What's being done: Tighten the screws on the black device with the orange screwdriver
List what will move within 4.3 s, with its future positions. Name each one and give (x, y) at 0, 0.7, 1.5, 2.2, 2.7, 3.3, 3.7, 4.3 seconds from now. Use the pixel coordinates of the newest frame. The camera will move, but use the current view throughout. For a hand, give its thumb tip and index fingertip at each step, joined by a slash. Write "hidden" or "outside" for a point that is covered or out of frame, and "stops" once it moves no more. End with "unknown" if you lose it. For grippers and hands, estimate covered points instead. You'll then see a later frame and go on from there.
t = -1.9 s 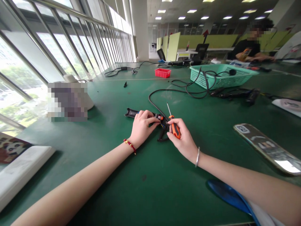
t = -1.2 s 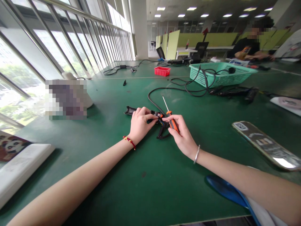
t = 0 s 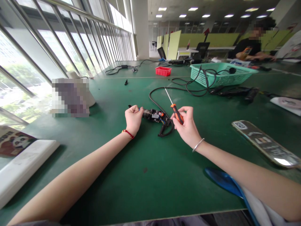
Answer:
orange and black screwdriver: (175, 110) (180, 115) (183, 120) (181, 119) (182, 119) (183, 120) (182, 121) (182, 119)
left hand: (142, 109)/(134, 115) (138, 112)/(132, 115) (148, 116)/(151, 109) (148, 116)/(150, 110) (151, 119)/(153, 111) stops
right hand: (173, 119)/(180, 113) (178, 116)/(180, 115) (182, 119)/(184, 122) (179, 116)/(183, 120) (180, 117)/(184, 116) (180, 119)/(187, 112) (178, 120)/(184, 114) (180, 122)/(188, 110)

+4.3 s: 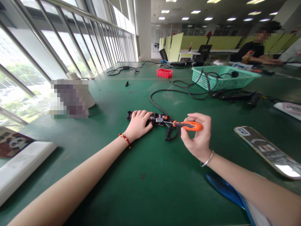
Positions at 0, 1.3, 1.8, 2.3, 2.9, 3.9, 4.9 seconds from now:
right hand: (180, 128)/(189, 116) (184, 125)/(189, 120) (183, 128)/(188, 117) (181, 128)/(188, 118) (182, 130)/(187, 118) (178, 128)/(182, 124) (179, 132)/(183, 124)

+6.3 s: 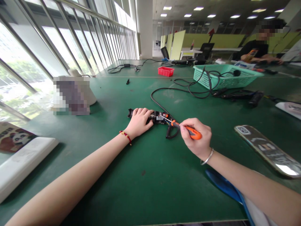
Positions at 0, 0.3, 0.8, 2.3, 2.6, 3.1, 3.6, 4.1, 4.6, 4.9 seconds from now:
orange and black screwdriver: (182, 128) (182, 128) (179, 122) (182, 132) (182, 128) stops
right hand: (182, 127)/(182, 130) (180, 126)/(181, 129) (178, 128)/(187, 116) (178, 131)/(182, 122) (179, 131)/(187, 118) (179, 131)/(184, 120) (178, 133)/(185, 120) (178, 132)/(185, 120) (176, 133)/(180, 123) (177, 132)/(184, 120)

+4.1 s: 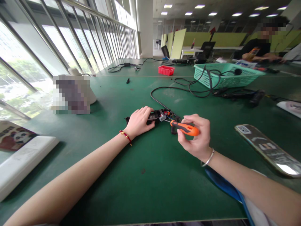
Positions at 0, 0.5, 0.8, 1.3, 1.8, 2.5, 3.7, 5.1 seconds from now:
right hand: (177, 131)/(184, 119) (176, 132)/(180, 122) (177, 131)/(184, 118) (177, 130)/(181, 121) (177, 130)/(183, 120) (178, 131)/(178, 124) (178, 127)/(181, 118) (177, 126)/(181, 116)

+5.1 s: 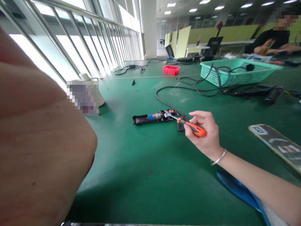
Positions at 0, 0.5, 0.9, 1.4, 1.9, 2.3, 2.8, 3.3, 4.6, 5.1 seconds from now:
orange and black screwdriver: (187, 124) (187, 121) (190, 125) (177, 140) (173, 141) (172, 141) (181, 116) (184, 113) (181, 120) (180, 120)
black corded device with blue band: (155, 117) (155, 117) (155, 117) (155, 117) (128, 111) (106, 107) (123, 103) (160, 117) (158, 115) (158, 115)
right hand: (185, 126)/(190, 117) (186, 125)/(190, 119) (186, 126)/(187, 125) (176, 143)/(174, 141) (174, 147)/(170, 143) (173, 145)/(169, 141) (181, 126)/(176, 120) (184, 126)/(179, 113) (182, 129)/(176, 118) (181, 129)/(176, 118)

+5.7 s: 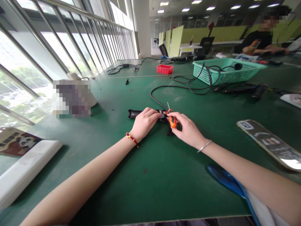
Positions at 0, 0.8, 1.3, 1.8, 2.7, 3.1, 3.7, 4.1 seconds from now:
left hand: (159, 117)/(162, 115) (131, 108)/(134, 101) (124, 121)/(126, 123) (162, 119)/(164, 117) (164, 117)/(164, 117) (164, 119)/(166, 114) (158, 125)/(167, 115) (159, 123)/(165, 114)

